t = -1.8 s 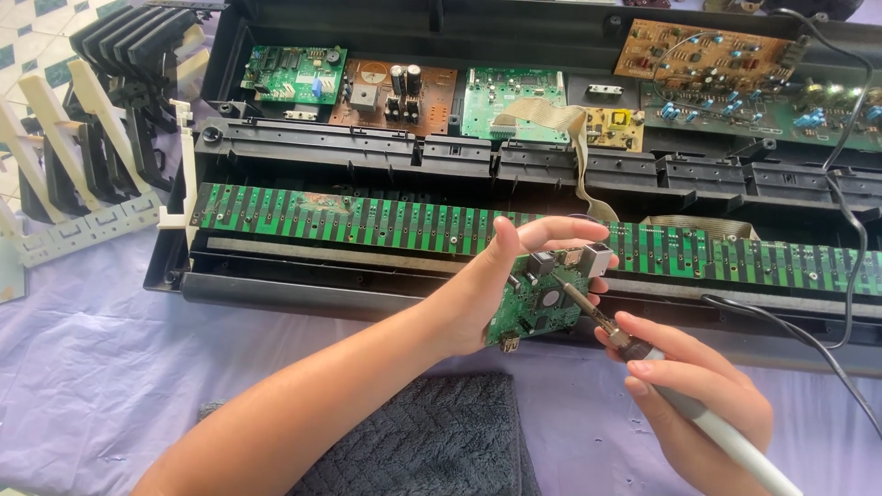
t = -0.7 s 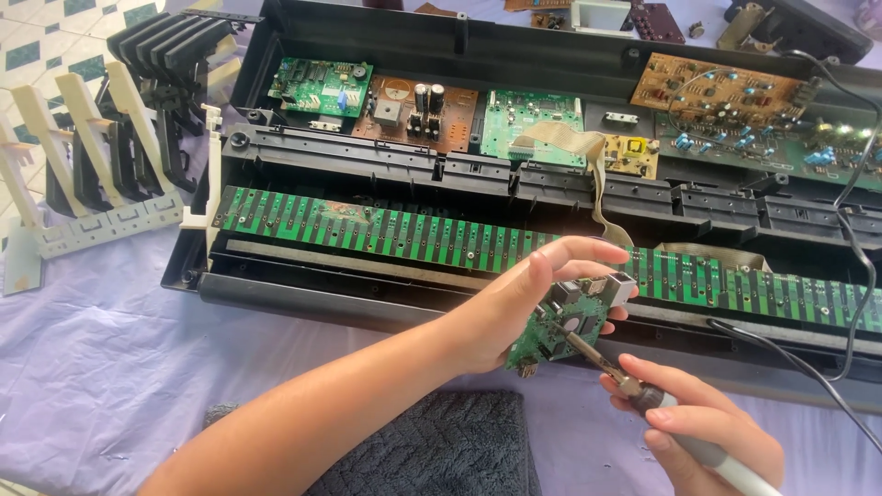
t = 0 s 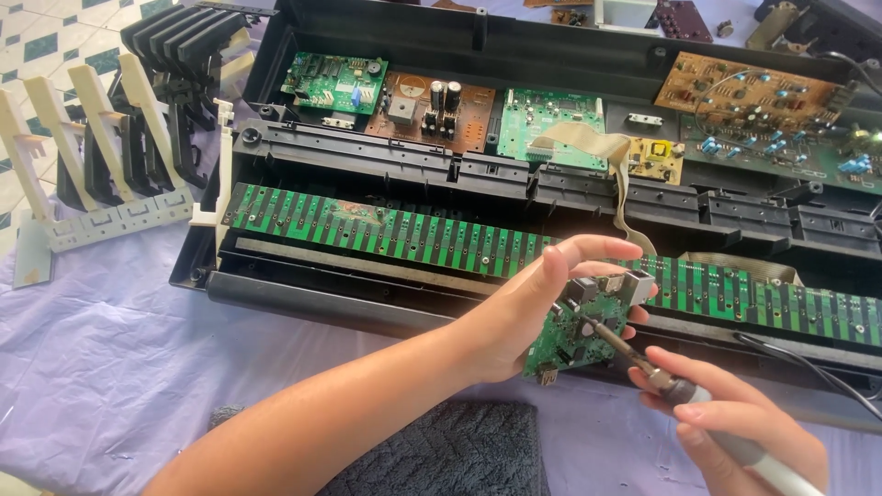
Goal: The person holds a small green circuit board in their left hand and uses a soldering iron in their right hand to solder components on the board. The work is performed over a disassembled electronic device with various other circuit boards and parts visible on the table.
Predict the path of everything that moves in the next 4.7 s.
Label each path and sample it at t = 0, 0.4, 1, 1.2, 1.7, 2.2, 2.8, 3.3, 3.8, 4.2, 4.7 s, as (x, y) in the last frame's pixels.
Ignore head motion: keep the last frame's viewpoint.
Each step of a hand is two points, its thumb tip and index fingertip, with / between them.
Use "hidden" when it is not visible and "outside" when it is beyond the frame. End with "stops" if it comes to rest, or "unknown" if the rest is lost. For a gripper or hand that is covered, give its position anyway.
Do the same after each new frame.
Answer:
small green circuit board with ports: (582, 325) (582, 315) (575, 290) (577, 284) (579, 284) (579, 293) (572, 297) (570, 294) (589, 293) (566, 285) (568, 278)
soldering iron with white handle: (699, 411) (682, 408) (645, 391) (629, 389) (593, 424) (588, 386) (583, 384) (569, 410) (584, 431) (634, 415) (658, 420)
left hand: (557, 259)/(646, 263) (546, 239)/(632, 254) (522, 206)/(611, 233) (521, 203)/(609, 238) (523, 199)/(612, 238) (524, 196)/(611, 236) (521, 197)/(610, 242) (531, 201)/(603, 238) (589, 261)/(625, 247) (538, 207)/(602, 226) (499, 222)/(581, 205)
right hand: (684, 432)/(664, 425) (691, 429)/(662, 421) (706, 374)/(678, 327) (752, 367)/(720, 324) (731, 390)/(705, 360) (763, 393)/(730, 361) (752, 401)/(715, 371) (747, 409)/(708, 382) (666, 426)/(632, 401) (667, 460)/(626, 429) unknown

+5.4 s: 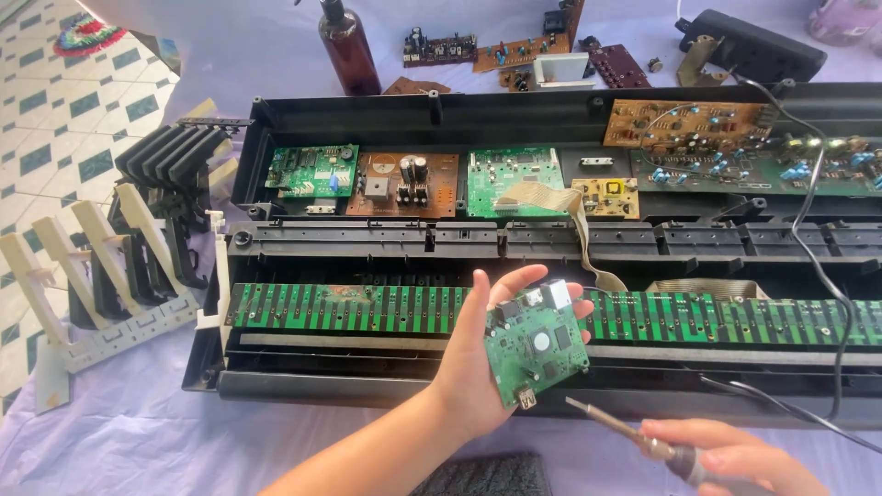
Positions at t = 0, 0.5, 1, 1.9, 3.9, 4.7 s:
small green circuit board with ports: (535, 344) (530, 347) (537, 353) (543, 354) (551, 358) (548, 365)
soldering iron with white handle: (692, 466) (674, 450) (667, 445) (738, 428) hidden outside
left hand: (471, 276)/(536, 273) (483, 276)/(537, 281) (502, 286)/(552, 293) (508, 280)/(560, 286) (507, 283)/(557, 286) (507, 290)/(550, 289)
right hand: (756, 486)/(695, 466) (664, 460)/(648, 457) (657, 460)/(642, 462) (718, 433)/(696, 404) unknown

